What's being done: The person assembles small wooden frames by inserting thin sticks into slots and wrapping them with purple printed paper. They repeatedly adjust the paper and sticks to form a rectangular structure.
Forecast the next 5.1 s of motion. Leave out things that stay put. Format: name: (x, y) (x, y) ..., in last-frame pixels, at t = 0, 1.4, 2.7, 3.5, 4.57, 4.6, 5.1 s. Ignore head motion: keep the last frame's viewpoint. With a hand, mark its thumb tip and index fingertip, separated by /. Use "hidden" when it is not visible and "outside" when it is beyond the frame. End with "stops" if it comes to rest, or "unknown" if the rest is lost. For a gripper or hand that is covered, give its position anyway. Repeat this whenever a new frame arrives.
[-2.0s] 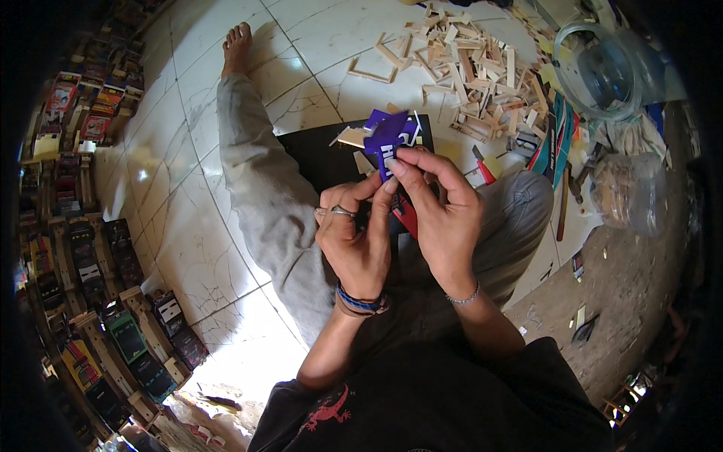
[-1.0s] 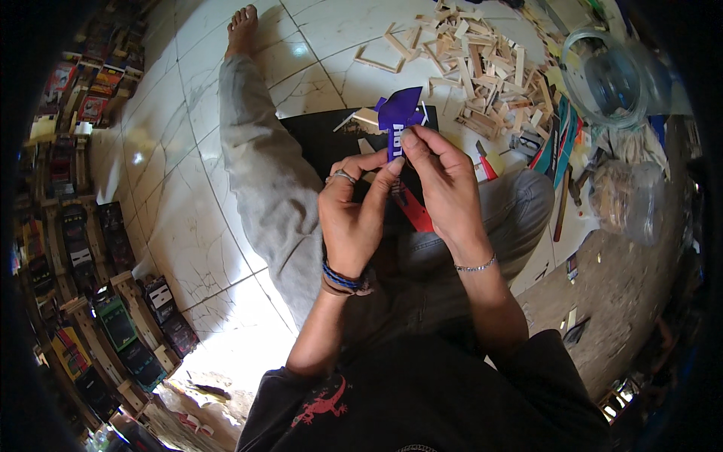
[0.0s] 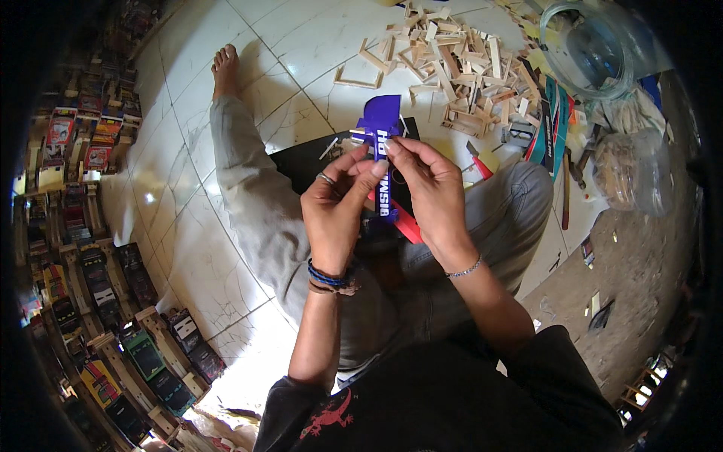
small wooden frame with purple printed paper: (383, 167) (376, 171) (388, 219) (402, 230) (401, 220) (402, 220) (396, 214)
left hand: (377, 167)/(372, 157) (369, 195)/(371, 177) (383, 209)/(395, 198) (403, 224)/(409, 215) (412, 235)/(412, 223) (412, 235)/(412, 222) (403, 221)/(407, 210)
right hand: (393, 146)/(385, 143) (377, 158)/(371, 156) (433, 207)/(419, 179) (411, 201)/(398, 201) (410, 197)/(400, 194) (410, 197)/(400, 194) (403, 197)/(394, 189)

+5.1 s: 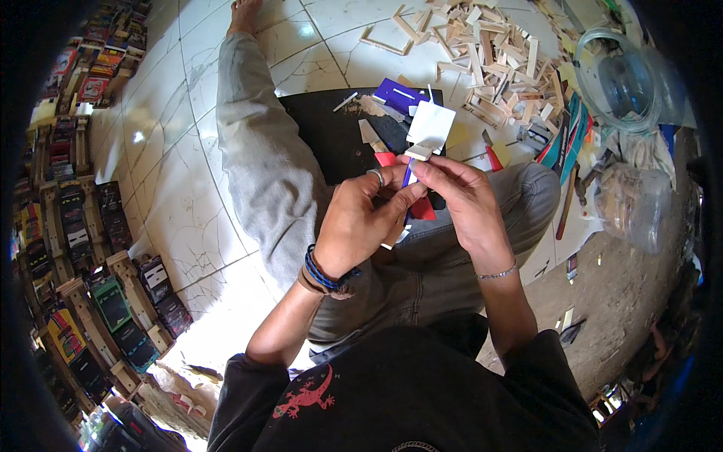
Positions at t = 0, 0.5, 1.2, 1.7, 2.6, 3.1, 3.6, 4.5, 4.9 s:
small wooden frame with purple printed paper: (408, 184) (406, 190) (410, 189) (407, 188) (388, 240) (397, 388) outside outside (219, 387)
left hand: (415, 193)/(419, 183) (413, 195)/(418, 190) (418, 205)/(419, 206) (415, 195)/(419, 197) (401, 274)/(366, 193) (353, 338)/(363, 346) (390, 439)/outside (309, 441)/outside (221, 357)/(171, 361)
right hand: (421, 168)/(410, 158) (420, 168)/(405, 161) (409, 155)/(397, 155) (401, 154)/(393, 154) (388, 233)/(385, 211) (418, 435)/(414, 444) outside outside (281, 415)/(217, 418)

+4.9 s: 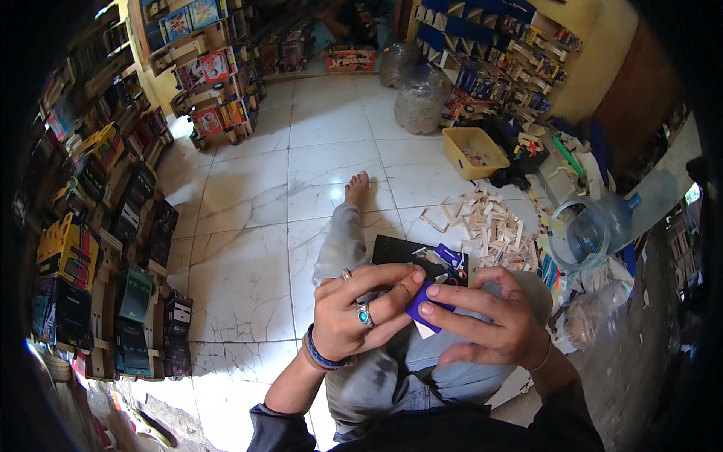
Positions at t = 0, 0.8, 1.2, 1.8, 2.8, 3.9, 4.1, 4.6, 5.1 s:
small wooden frame with purple printed paper: (424, 310) (468, 273) (470, 268) (463, 266) (450, 264) (442, 250) (442, 249) (458, 264) (443, 255)
left hand: (415, 306)/(417, 283) (462, 252)/(461, 235) (465, 256)/(468, 237) (460, 256)/(464, 236) (463, 266)/(467, 254) (462, 253)/(455, 244) (463, 254)/(455, 244) (457, 265)/(465, 254) (459, 270)/(453, 259)
right hand: (439, 343)/(427, 319) (484, 241)/(485, 229) (478, 251)/(481, 238) (474, 246)/(475, 233) (482, 246)/(474, 244) (477, 251)/(472, 244) (483, 245)/(475, 238) (472, 250)/(480, 236) (485, 238)/(475, 233)

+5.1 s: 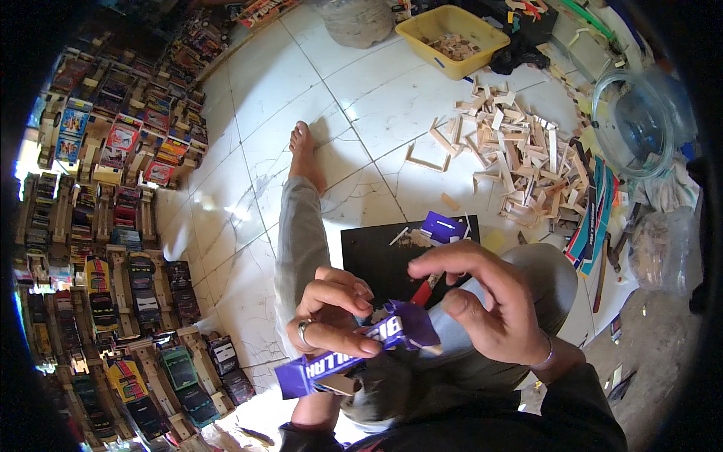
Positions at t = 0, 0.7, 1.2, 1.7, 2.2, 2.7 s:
small wooden frame with purple printed paper: (356, 348) (395, 345) (414, 309) (401, 297) (406, 301) (406, 308)
left hand: (391, 361)/(371, 355) (339, 347)/(365, 309) (413, 321)/(409, 299) (402, 301)/(399, 288) (408, 312)/(403, 298) (410, 321)/(406, 303)
right hand: (437, 299)/(427, 275) (446, 302)/(443, 287) (446, 292)/(451, 276) (433, 275)/(441, 256) (432, 275)/(440, 259) (429, 279)/(437, 260)

